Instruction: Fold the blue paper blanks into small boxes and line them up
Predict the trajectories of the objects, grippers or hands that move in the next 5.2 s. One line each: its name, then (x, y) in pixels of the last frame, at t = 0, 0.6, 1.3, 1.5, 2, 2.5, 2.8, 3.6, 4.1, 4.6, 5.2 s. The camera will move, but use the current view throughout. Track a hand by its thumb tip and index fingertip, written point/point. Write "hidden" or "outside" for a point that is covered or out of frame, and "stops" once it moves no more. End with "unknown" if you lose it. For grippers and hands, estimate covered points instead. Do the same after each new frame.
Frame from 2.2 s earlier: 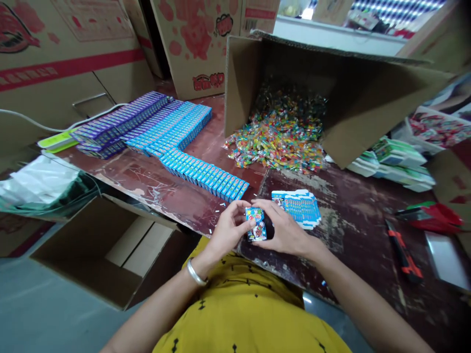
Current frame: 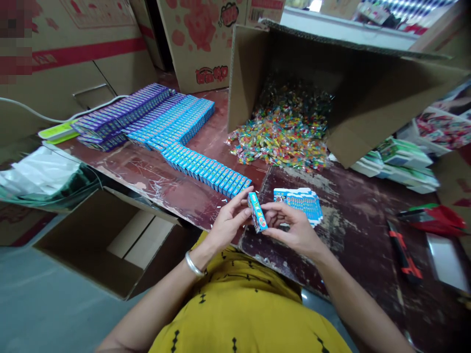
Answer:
small blue paper box: (257, 212) (259, 218) (249, 193) (246, 192) (247, 193) hidden hidden hidden hidden hidden hidden
row of small blue boxes: (206, 170) (206, 170) (206, 170) (206, 170) (202, 169) (218, 175) (215, 170) (211, 177) (214, 179) stops
left hand: (254, 210)/(253, 189) (263, 246)/(262, 200) (239, 216)/(236, 196) (192, 180)/(192, 175) (166, 154)/(165, 155) (181, 166)/(176, 171) (178, 170)/(173, 164) (169, 160)/(172, 167) (192, 172)/(170, 159) (188, 170)/(169, 162) (188, 170)/(163, 157)
right hand: (265, 233)/(261, 210) (264, 236)/(265, 206) (246, 203)/(254, 175) (241, 202)/(252, 174) (245, 197)/(250, 192) (256, 183)/(260, 188) (254, 182)/(265, 179) (250, 171)/(253, 162) (252, 171)/(262, 160) (256, 161)/(267, 152) (199, 157)/(210, 149)

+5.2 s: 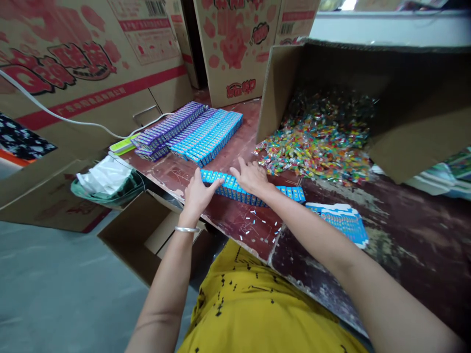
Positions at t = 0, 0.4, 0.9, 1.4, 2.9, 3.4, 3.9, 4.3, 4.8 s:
row of small blue boxes: (249, 192) (250, 193) (244, 192) (250, 193) (219, 171) (191, 123) (204, 125) stops
left hand: (221, 181)/(200, 169) (221, 182)/(203, 171) (222, 182)/(203, 172) (216, 189)/(206, 177) (186, 180)/(176, 192) (170, 142)/(175, 154) (184, 133)/(191, 143) (182, 134)/(189, 144) (180, 133)/(186, 146)
right hand: (232, 170)/(240, 161) (255, 153)/(257, 147) (262, 173)/(269, 162) (288, 212)/(296, 203) (258, 158)/(264, 161) (216, 88)/(224, 92) (221, 102)/(227, 105) (220, 109)/(225, 111) (223, 102)/(227, 106)

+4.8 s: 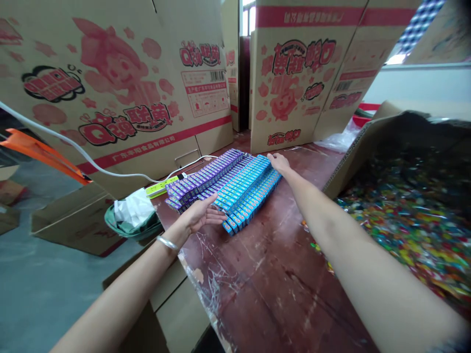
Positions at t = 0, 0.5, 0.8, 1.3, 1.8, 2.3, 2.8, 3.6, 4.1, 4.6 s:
left hand: (219, 195)/(221, 208) (265, 288)/(264, 283) outside outside outside outside outside unknown
right hand: (269, 154)/(272, 157) (328, 211)/(325, 189) outside outside outside outside outside unknown

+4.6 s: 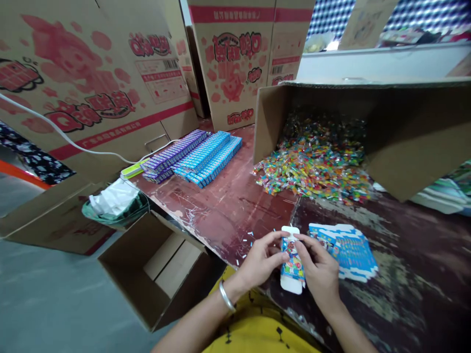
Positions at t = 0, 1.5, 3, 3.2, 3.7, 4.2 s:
small blue paper box: (292, 261) (285, 256) (283, 230) (281, 227) (285, 238) (283, 240)
left hand: (292, 258)/(291, 236) (282, 246)/(276, 236) (287, 239)/(285, 227) (285, 237)/(277, 215) (288, 240)/(282, 225) (284, 241)/(276, 220)
right hand: (296, 245)/(295, 237) (300, 225)/(297, 227) (294, 209)/(288, 213) (287, 217)/(284, 225) (287, 227)/(289, 229) (283, 225)/(286, 224)

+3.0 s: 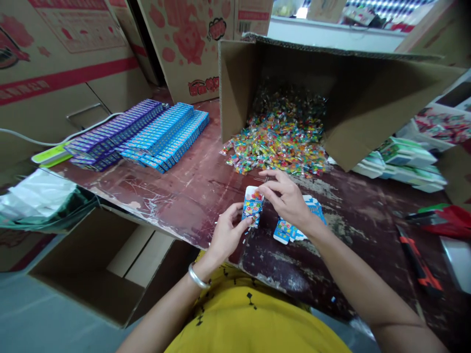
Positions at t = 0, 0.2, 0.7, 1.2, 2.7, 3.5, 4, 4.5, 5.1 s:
small blue paper box: (252, 209) (249, 207) (253, 217) (251, 219) (197, 196) stops
large open cardboard candy carton: (309, 93) (309, 93) (309, 93) (309, 93) (327, 65) (308, 85) (306, 91) (318, 86) (315, 91)
left hand: (255, 218)/(253, 206) (253, 216)/(245, 196) (256, 219)/(250, 205) (252, 220)/(244, 201) (236, 130)/(223, 117) (246, 57)/(232, 0) (252, 52)/(241, 50) (235, 75)/(232, 76) (229, 93)/(225, 98)
right hand: (261, 188)/(256, 193) (254, 197)/(252, 205) (255, 206)/(257, 208) (251, 205)/(254, 204) (406, 87)/(442, 58) unknown

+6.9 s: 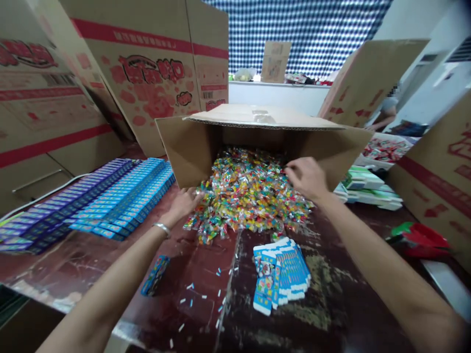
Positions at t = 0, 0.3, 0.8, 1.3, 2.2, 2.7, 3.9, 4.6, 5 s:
stack of flat blue paper blanks: (281, 273) (281, 273) (281, 273) (281, 273) (284, 276) (293, 296) (296, 329) (285, 337) (292, 332)
pile of colorful wrapped candies: (249, 194) (246, 196) (246, 199) (247, 207) (247, 219) (247, 219) (255, 211) (251, 221) (251, 221)
left hand: (203, 194)/(198, 191) (215, 190)/(205, 185) (219, 199)/(213, 191) (221, 207)/(214, 199) (278, 345)/(278, 300) outside/(290, 312) (227, 235)/(216, 223) outside/(256, 338) outside/(261, 341)
right hand: (291, 169)/(289, 167) (247, 175)/(251, 167) (246, 188)/(248, 182) (251, 201)/(251, 194) (310, 259)/(312, 261) (315, 287)/(312, 272) (245, 239)/(243, 220) (287, 309)/(288, 311) (286, 318)/(292, 313)

